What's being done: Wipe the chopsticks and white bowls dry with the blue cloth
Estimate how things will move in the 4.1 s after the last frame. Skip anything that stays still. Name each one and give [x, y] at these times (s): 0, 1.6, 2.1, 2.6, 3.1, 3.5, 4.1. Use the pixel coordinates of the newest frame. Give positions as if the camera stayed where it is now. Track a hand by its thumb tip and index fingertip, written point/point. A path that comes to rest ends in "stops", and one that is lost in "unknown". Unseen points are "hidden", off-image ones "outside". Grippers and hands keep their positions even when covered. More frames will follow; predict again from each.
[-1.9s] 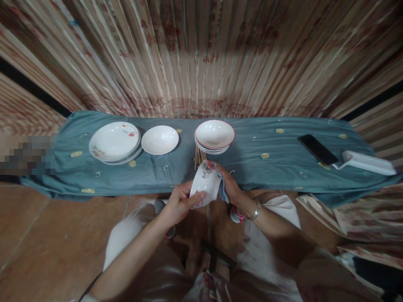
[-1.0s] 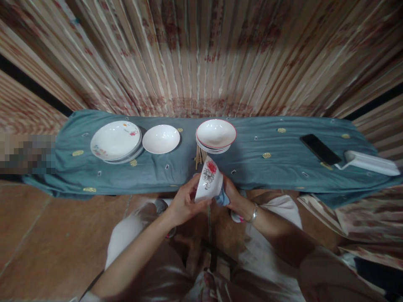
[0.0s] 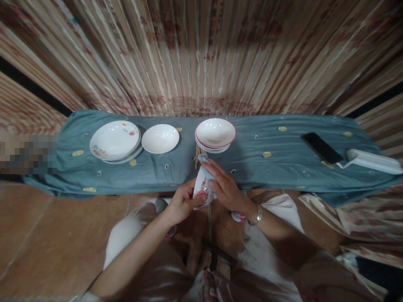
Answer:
white bowl with red flower pattern: [203, 186] [206, 184] [206, 177] [208, 183] [205, 182] [199, 185] [200, 185]
blue cloth: [205, 162] [225, 193] [225, 192] [225, 190] [225, 189] [199, 166] [197, 167]
right hand: [210, 183]/[202, 164] [214, 166]/[206, 168] unknown

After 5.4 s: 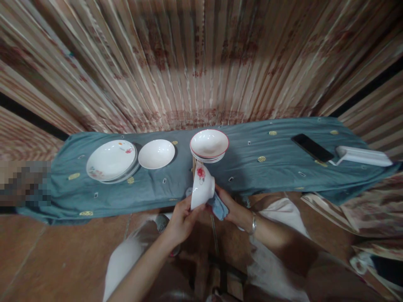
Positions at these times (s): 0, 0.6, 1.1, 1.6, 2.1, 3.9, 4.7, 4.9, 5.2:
white bowl with red flower pattern: [201, 185] [196, 182] [192, 182] [198, 190] [199, 194] [193, 182] [191, 187] stops
blue cloth: hidden [218, 206] [215, 202] [207, 186] [197, 178] [220, 202] [209, 185] [209, 183] [214, 195]
left hand: [207, 205]/[209, 205] [201, 200]/[205, 194] [199, 201]/[200, 196] [207, 207]/[208, 204] [211, 211]/[209, 211] [198, 199]/[199, 195] [196, 194]/[195, 180] [196, 194]/[195, 180] [195, 192]/[192, 177]

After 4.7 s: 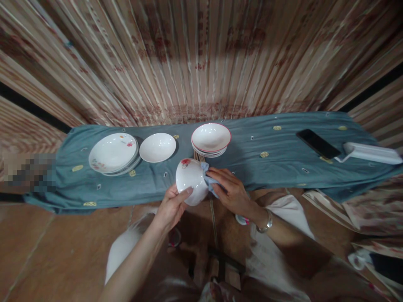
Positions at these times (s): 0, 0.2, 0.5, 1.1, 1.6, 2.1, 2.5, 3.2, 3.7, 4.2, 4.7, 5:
white bowl with red flower pattern: [191, 180] [191, 179] [189, 179] [194, 182] [189, 180] [191, 180] [192, 180] [190, 178] [194, 179] [199, 178] [197, 173] [195, 171]
blue cloth: [210, 179] [209, 177] [214, 189] [212, 178] [208, 175] [207, 174] [208, 170] [214, 189] [208, 187] [214, 190] [206, 198] [211, 197]
left hand: [196, 188]/[195, 174] [196, 187]/[195, 174] [194, 186]/[193, 171] [199, 190]/[198, 175] [195, 187]/[192, 171] [196, 187]/[194, 172] [196, 188]/[194, 173] [196, 185]/[194, 171] [201, 190]/[200, 179] [205, 193]/[205, 188] [201, 191]/[204, 186] [200, 193]/[207, 181]
right hand: [214, 184]/[204, 174] [215, 182]/[206, 176] [215, 187]/[207, 182] [217, 179]/[208, 169] [216, 184]/[205, 179] [213, 186]/[202, 175] [216, 182]/[205, 173] [215, 187]/[205, 179] [210, 185]/[201, 171] [215, 172]/[210, 176] [208, 181]/[209, 185] [211, 181]/[209, 185]

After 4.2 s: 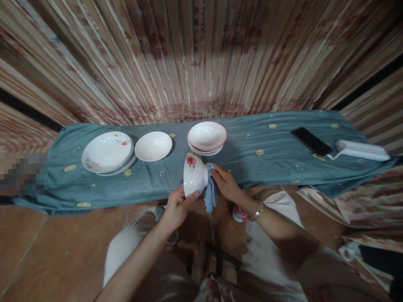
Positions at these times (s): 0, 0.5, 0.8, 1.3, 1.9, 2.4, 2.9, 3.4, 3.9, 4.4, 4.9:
white bowl with red flower pattern: [195, 176] [193, 172] [190, 170] [196, 154] [203, 133] [204, 136] stops
blue cloth: [210, 188] [202, 196] [206, 195] [221, 183] [218, 167] [216, 166] [217, 166] [217, 169] [201, 185] [188, 185] [190, 190]
left hand: [201, 192]/[201, 186] [197, 189]/[200, 185] [196, 191]/[203, 180] [202, 176]/[216, 162] [205, 151]/[215, 145] [205, 152]/[214, 149] [207, 153]/[214, 145] [195, 161]/[197, 145] [161, 159]/[162, 161] [158, 161]/[152, 152] [158, 171]/[144, 156]
right hand: [211, 170]/[206, 174] [204, 179]/[206, 184] [206, 179]/[205, 184] [221, 166]/[215, 154] [218, 154]/[224, 134] [217, 152]/[221, 136] [216, 152]/[221, 136] [217, 156]/[217, 141] [194, 175]/[188, 170] [187, 177]/[177, 174] [192, 181]/[180, 177]

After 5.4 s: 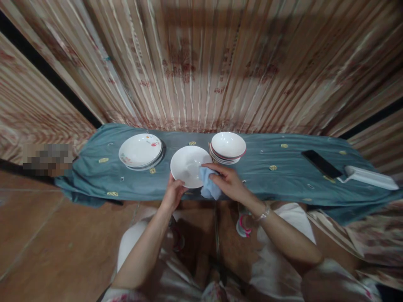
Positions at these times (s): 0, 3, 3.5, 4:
white bowl: [191, 167] hidden [207, 184] [206, 185]
blue cloth: [210, 183] [207, 200] [194, 185] [206, 178]
right hand: [209, 175]/[200, 166] [206, 192]/[198, 184] [198, 183]/[190, 179] [209, 178]/[206, 176]

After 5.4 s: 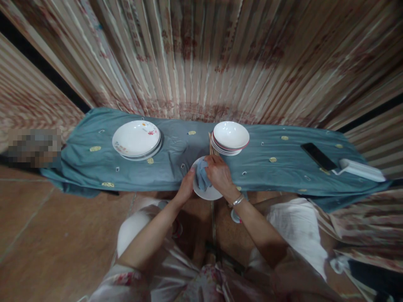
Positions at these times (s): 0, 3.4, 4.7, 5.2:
white bowl: [208, 178] [206, 171] [204, 163] [205, 163]
blue cloth: [202, 174] [202, 173] hidden [202, 183]
left hand: [193, 167]/[201, 167] [190, 164]/[196, 164] [196, 162]/[192, 159] [199, 166]/[199, 167]
right hand: [207, 166]/[203, 162] [206, 167]/[201, 165] [209, 181]/[202, 178] [207, 180]/[200, 177]

